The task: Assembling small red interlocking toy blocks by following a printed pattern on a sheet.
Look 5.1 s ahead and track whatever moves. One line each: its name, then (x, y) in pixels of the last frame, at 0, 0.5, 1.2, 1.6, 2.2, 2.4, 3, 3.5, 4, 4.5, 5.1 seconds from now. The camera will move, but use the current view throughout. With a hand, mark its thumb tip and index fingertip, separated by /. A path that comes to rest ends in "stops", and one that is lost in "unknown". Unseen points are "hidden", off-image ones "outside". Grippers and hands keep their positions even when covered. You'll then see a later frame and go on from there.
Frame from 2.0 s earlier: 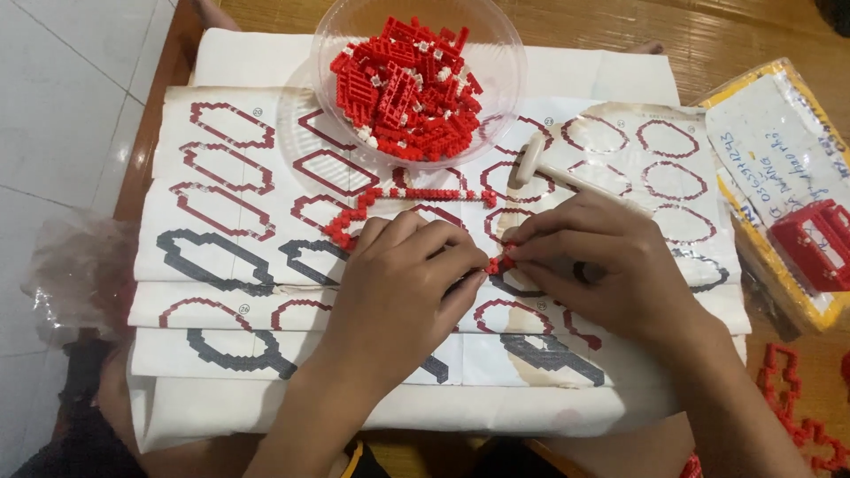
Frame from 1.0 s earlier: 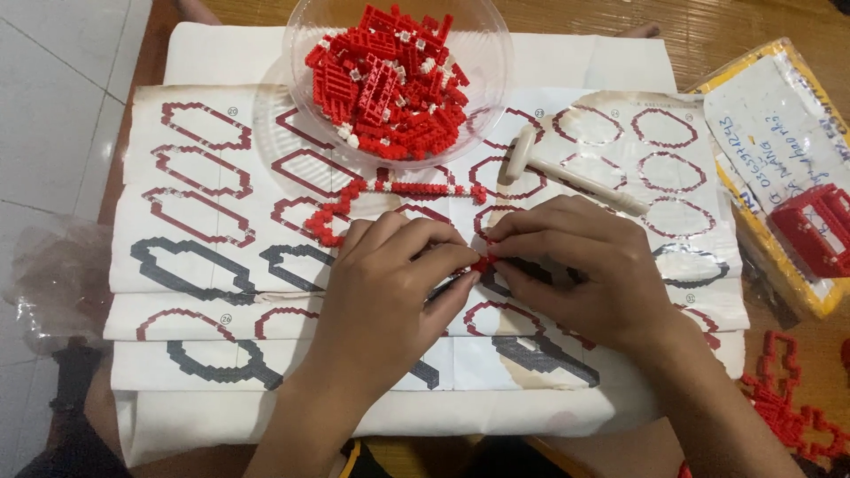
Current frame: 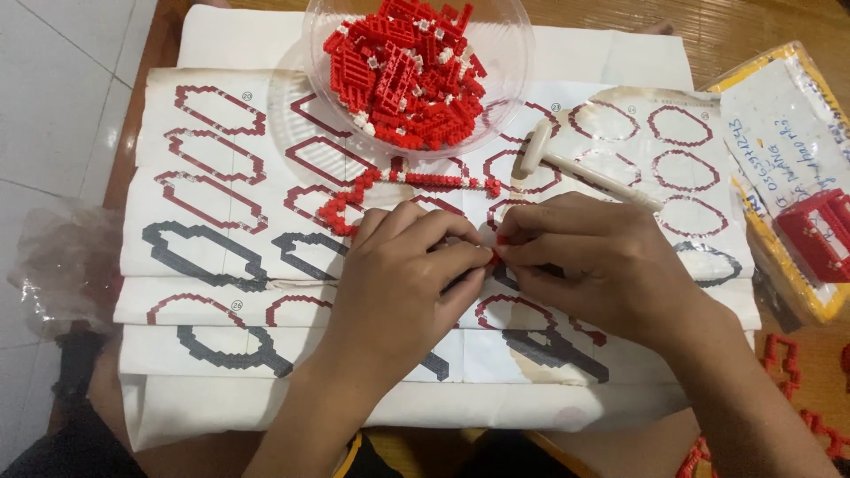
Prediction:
small red block: (499, 251) (498, 244) (522, 254) (520, 240) (516, 249) (512, 248) (505, 245) (503, 247) (522, 234) (539, 221) (525, 245)
right hand: (505, 258)/(513, 265) (506, 259)/(506, 254) (534, 252)/(505, 239) (526, 265)/(520, 231) (524, 265)/(515, 235) (511, 260)/(513, 234) (506, 254)/(510, 233) (505, 258)/(501, 236) (535, 248)/(518, 232) (541, 234)/(537, 214) (524, 261)/(523, 235)

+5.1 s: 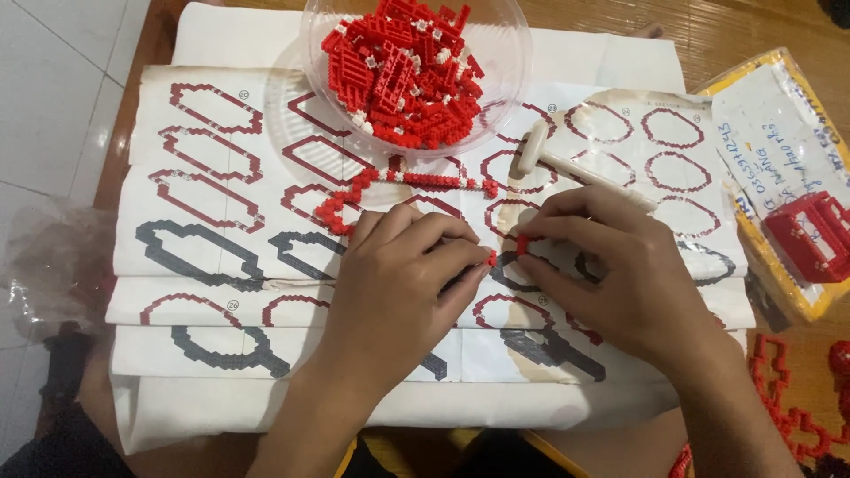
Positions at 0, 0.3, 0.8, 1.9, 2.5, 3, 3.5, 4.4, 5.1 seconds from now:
small red block: (522, 244) (511, 251) (502, 246) (499, 245) (499, 246) (497, 243) (495, 241) stops
left hand: (480, 260)/(482, 262) (480, 259)/(483, 258) (479, 259)/(480, 258) (480, 261)/(480, 258) (450, 272)/(474, 262) (450, 269)/(462, 285) (465, 253)/(474, 258) (466, 254)/(469, 272) (461, 258)/(468, 253)
right hand: (521, 260)/(520, 234) (520, 260)/(507, 228) (512, 253)/(502, 226) (512, 253)/(503, 226) (506, 253)/(493, 228) (500, 256)/(499, 239) (508, 264)/(495, 230) (502, 258)/(499, 237) (574, 192)/(554, 170)

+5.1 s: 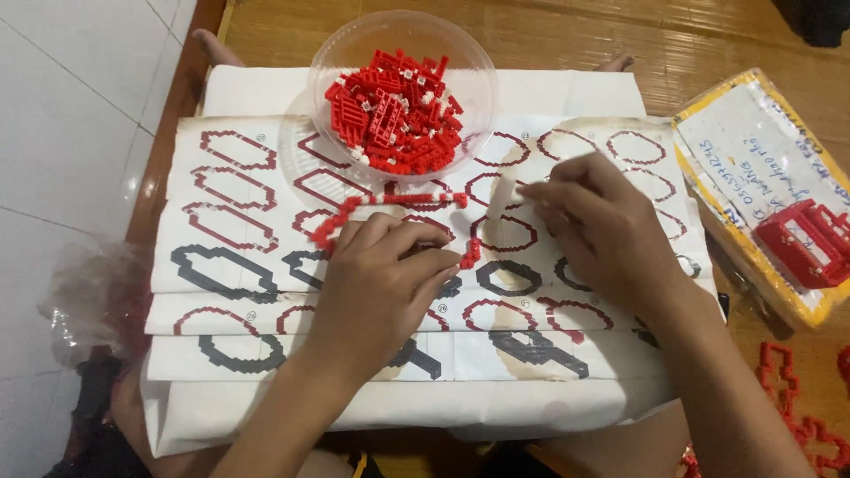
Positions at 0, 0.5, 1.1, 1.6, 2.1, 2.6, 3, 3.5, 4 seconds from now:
red and white block ring assembly: (393, 223) (398, 220) (396, 221) (396, 219) (397, 219) (397, 222) (400, 240) (388, 215) (375, 235)
small white toy hammer: (538, 198) (539, 241) (523, 253) (527, 249) (546, 234) (529, 249) (550, 185) (545, 185) (539, 183)
small red block: (474, 248) (476, 251) (475, 254) (475, 253) (476, 251) (475, 252) (478, 277) hidden hidden
left hand: (449, 267)/(454, 262) (445, 268)/(459, 261) (450, 267)/(458, 258) (448, 265)/(457, 258) (449, 268)/(456, 257) (449, 266)/(455, 258) (454, 297)/(459, 284) (455, 265)/(468, 248) (464, 276)/(459, 274)
right hand: (544, 206)/(526, 188) (548, 257)/(533, 248) (535, 260)/(506, 255) (549, 260)/(513, 261) (576, 243)/(531, 239) (550, 255)/(511, 249) (557, 188)/(547, 168) (546, 186)/(541, 170) (450, 94)/(433, 107)

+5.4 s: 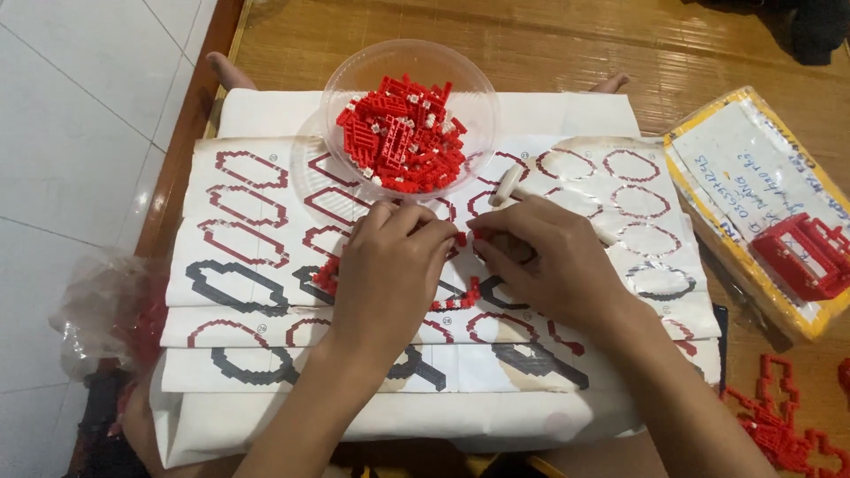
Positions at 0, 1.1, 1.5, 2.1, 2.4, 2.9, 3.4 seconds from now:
left hand: (444, 241)/(452, 233) (442, 235)/(448, 236) (423, 242)/(444, 237) (422, 245)/(441, 257) (427, 241)/(443, 250) (427, 237)/(451, 239) (426, 234)/(448, 238)
right hand: (483, 245)/(477, 230) (493, 258)/(487, 244) (486, 258)/(476, 249) (493, 242)/(486, 235) (497, 261)/(483, 242) (490, 258)/(480, 242) (487, 251)/(479, 232)

